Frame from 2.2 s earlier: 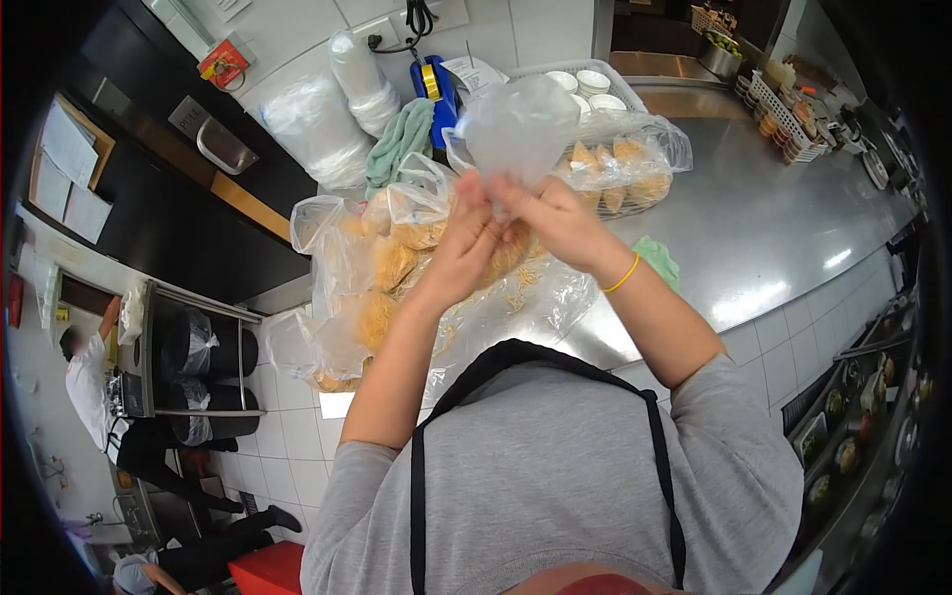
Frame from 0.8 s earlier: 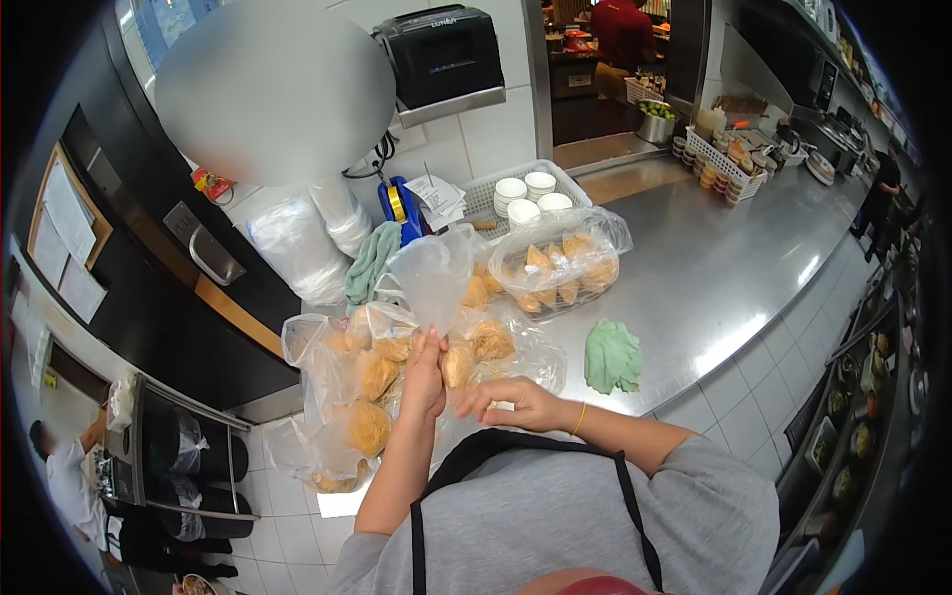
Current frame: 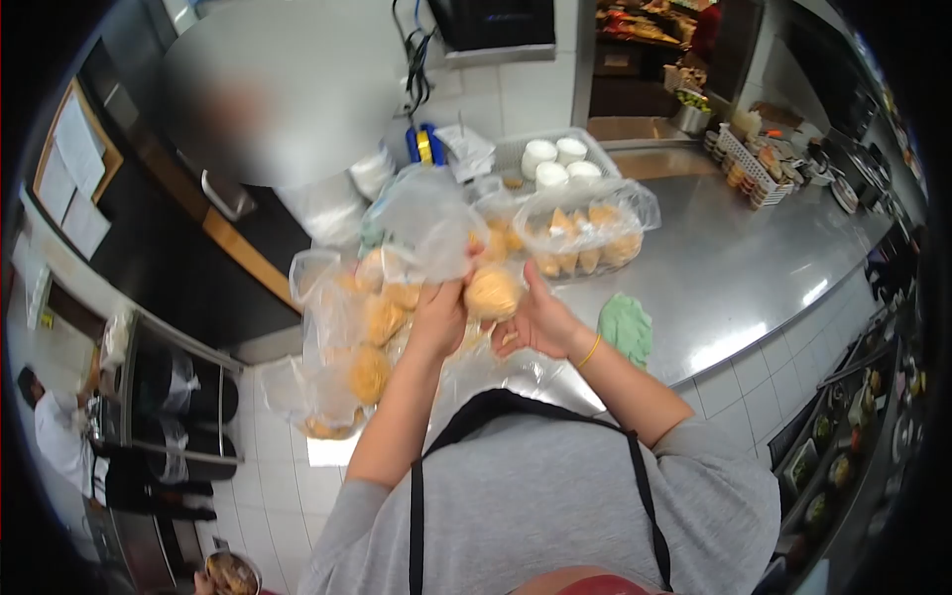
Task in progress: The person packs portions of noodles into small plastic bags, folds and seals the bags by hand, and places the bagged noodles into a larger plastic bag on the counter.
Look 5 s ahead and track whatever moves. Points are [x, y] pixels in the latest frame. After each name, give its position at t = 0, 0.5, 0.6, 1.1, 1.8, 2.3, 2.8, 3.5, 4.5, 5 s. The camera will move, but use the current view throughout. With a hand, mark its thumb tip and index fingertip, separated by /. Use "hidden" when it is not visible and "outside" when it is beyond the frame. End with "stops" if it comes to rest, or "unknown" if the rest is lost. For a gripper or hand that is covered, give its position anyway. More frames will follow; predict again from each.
small clear bag of noodles: [492, 293] [504, 287] [506, 286] [519, 279] [524, 348] [513, 365] [513, 366] [510, 369] [502, 368] [502, 368]
large clear bag of noodle portions: [585, 234] [585, 234] [585, 234] [585, 234] [585, 234] [585, 234] [585, 234] [585, 234] [585, 234] [583, 214]
left hand: [457, 265]/[474, 251] [491, 265]/[494, 265] [502, 272]/[504, 268] [506, 269]/[518, 268] [506, 335]/[504, 335] [508, 344]/[507, 342] [495, 338]/[493, 335] [498, 343]/[497, 335] [509, 287]/[503, 275] [528, 217]/[528, 222]
right hand: [528, 270]/[482, 301] [481, 354]/[459, 325] [494, 307]/[475, 271] [510, 287]/[505, 300] [519, 313]/[525, 327] [513, 341]/[505, 331] [500, 350]/[502, 340] [503, 346]/[505, 342] [566, 240]/[567, 232] [566, 238]/[568, 226]

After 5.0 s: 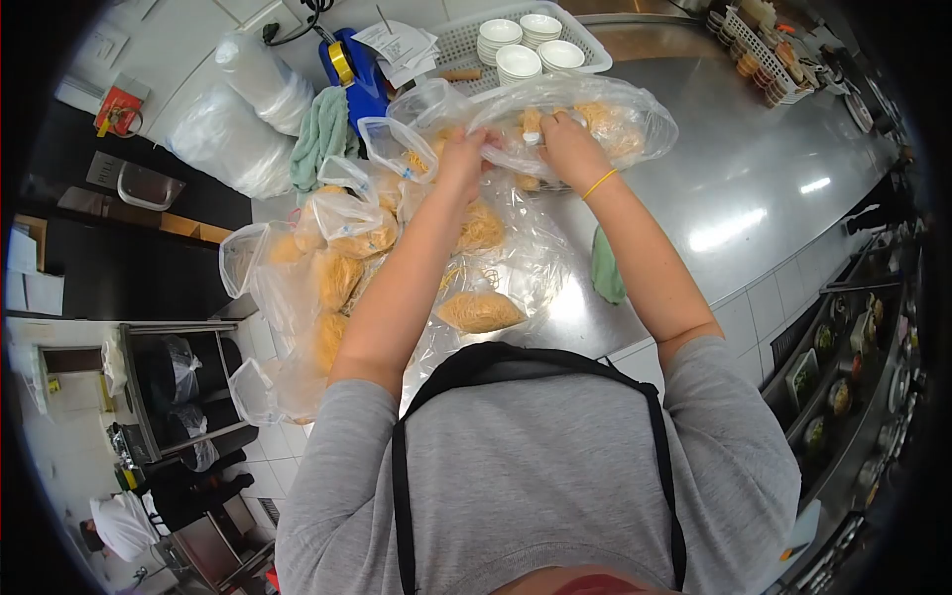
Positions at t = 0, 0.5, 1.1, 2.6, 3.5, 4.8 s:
left hand: [490, 124]/[492, 128] [503, 154]/[507, 161] [502, 140]/[510, 146] [541, 172]/[529, 144] [528, 172]/[539, 131] [549, 142]/[550, 110]
right hand: [546, 145]/[547, 129] [532, 162]/[536, 126] [522, 139]/[529, 115] [550, 150]/[541, 120] [571, 136]/[576, 120] [575, 162]/[580, 126]

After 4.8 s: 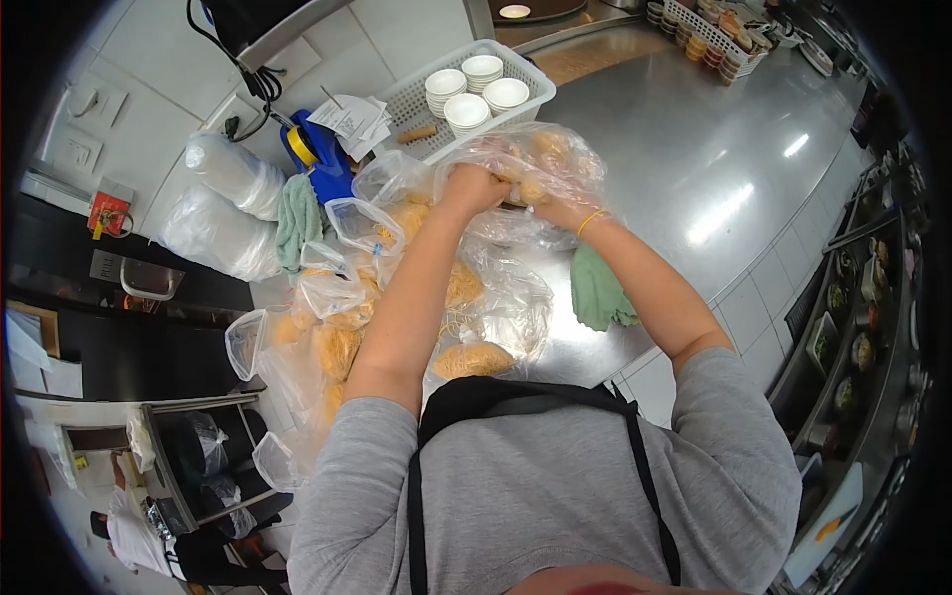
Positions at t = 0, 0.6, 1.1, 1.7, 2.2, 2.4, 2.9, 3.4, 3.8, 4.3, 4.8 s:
left hand: [506, 188]/[501, 156] [530, 192]/[520, 153] [533, 194]/[516, 167] [535, 193]/[527, 154] [538, 194]/[525, 161] [541, 181]/[523, 149] [569, 134]/[546, 138] [557, 138]/[535, 142] [555, 146]/[548, 133] [559, 137]/[535, 144] [559, 135]/[525, 139]
right hand: [535, 202]/[531, 166] [531, 168]/[517, 138] [558, 151]/[547, 129] [547, 125]/[543, 97] [567, 158]/[563, 135] [564, 161]/[550, 143] [599, 166]/[596, 152] [595, 152]/[586, 148] [586, 147]/[585, 146] [593, 195]/[595, 161] [585, 183]/[584, 161]

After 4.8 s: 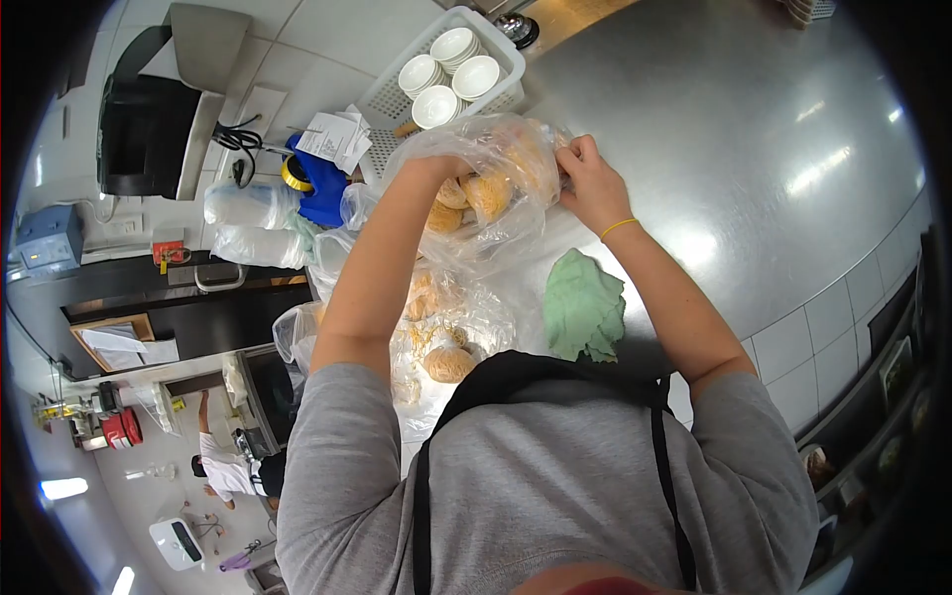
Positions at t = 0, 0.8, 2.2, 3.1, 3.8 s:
large clear bag of noodle portions: [479, 186] [476, 195] [469, 205] [487, 191] [456, 201]
left hand: [518, 137]/[493, 138] [469, 173]/[467, 164] [471, 237]/[449, 211] [510, 201]/[493, 166] [392, 231]/[395, 206]
right hand: [567, 187]/[561, 161] [488, 242]/[484, 222] [485, 200]/[462, 175] [508, 147]/[496, 134] [499, 138]/[487, 125]

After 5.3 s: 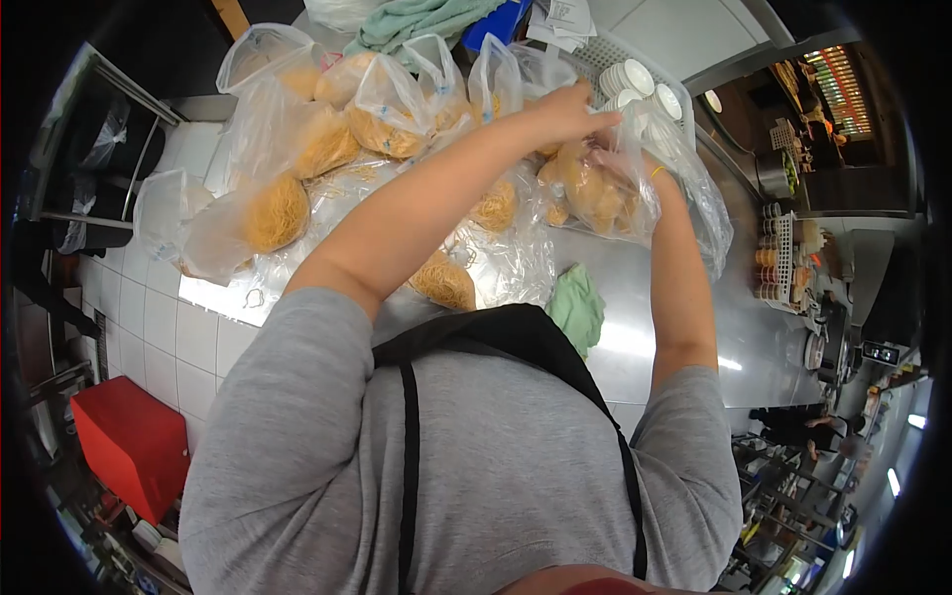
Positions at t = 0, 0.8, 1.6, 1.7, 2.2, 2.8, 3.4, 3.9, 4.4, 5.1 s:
small clear bag of noodles: [443, 283] [443, 283] [443, 283] [443, 283] [443, 283] [443, 283] [443, 283] [443, 283] [430, 274] [705, 180]
large clear bag of noodle portions: [613, 181] [624, 182] [634, 191] [648, 197] [651, 198] [665, 214] [652, 201] [642, 198] [642, 198] [640, 212]
left hand: [619, 124]/[599, 98] [658, 77]/[651, 79] [678, 62]/[673, 56] [745, 104]/[745, 90] [684, 158]/[689, 146] [699, 207]/[695, 192] [637, 206]/[661, 204] [510, 265]/[565, 187] [384, 333]/[396, 290] [664, 149]/[656, 118]
right hand: [586, 156]/[591, 139] [583, 194]/[573, 165] [636, 179]/[625, 149] [664, 179]/[653, 148] [731, 236]/[724, 194] [769, 224]/[767, 204] [762, 209]/[760, 197] [667, 331]/[683, 291] [427, 305]/[442, 256] [702, 200]/[719, 185]

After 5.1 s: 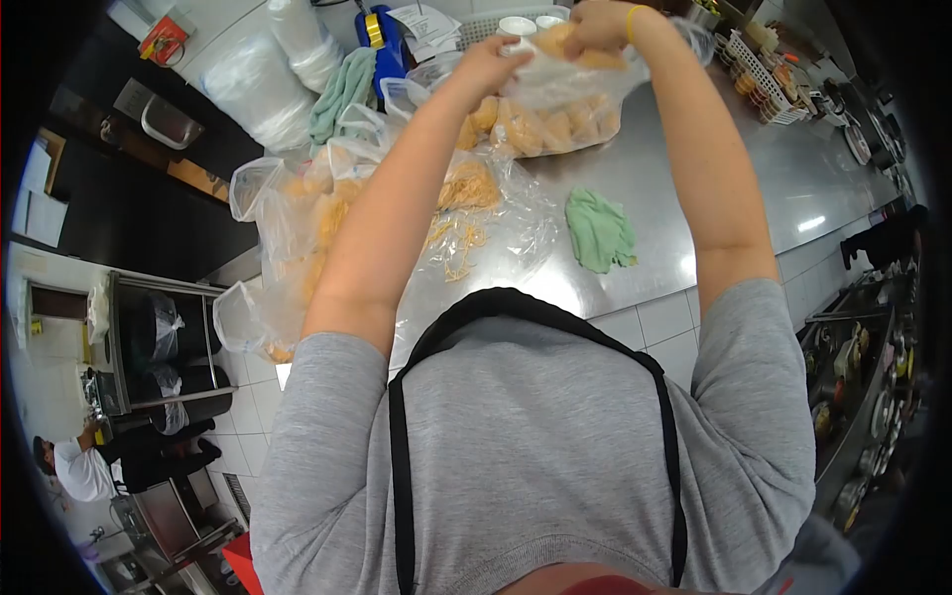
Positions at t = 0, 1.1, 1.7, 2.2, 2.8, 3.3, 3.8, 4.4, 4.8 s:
small clear bag of noodles: [577, 46] [521, 110] [567, 103] hidden hidden hidden hidden hidden hidden
large clear bag of noodle portions: [562, 107] [554, 119] [559, 117] [556, 118] [544, 118] [550, 114] [548, 115] [563, 117] [576, 111]
left hand: [528, 53]/[515, 41] [477, 102]/[476, 98] [538, 124]/[540, 113] [527, 137]/[529, 122] [509, 145]/[511, 125] [551, 98]/[532, 74] [543, 116]/[532, 84] [548, 132]/[537, 119] [595, 112]/[598, 84]
right hand: [573, 57]/[587, 40] [517, 85]/[507, 98] [565, 82]/[551, 90] [531, 102]/[535, 98] [502, 103]/[507, 112] [552, 118]/[551, 105] [547, 125]/[532, 93] [565, 120]/[552, 85] [589, 111]/[589, 86]

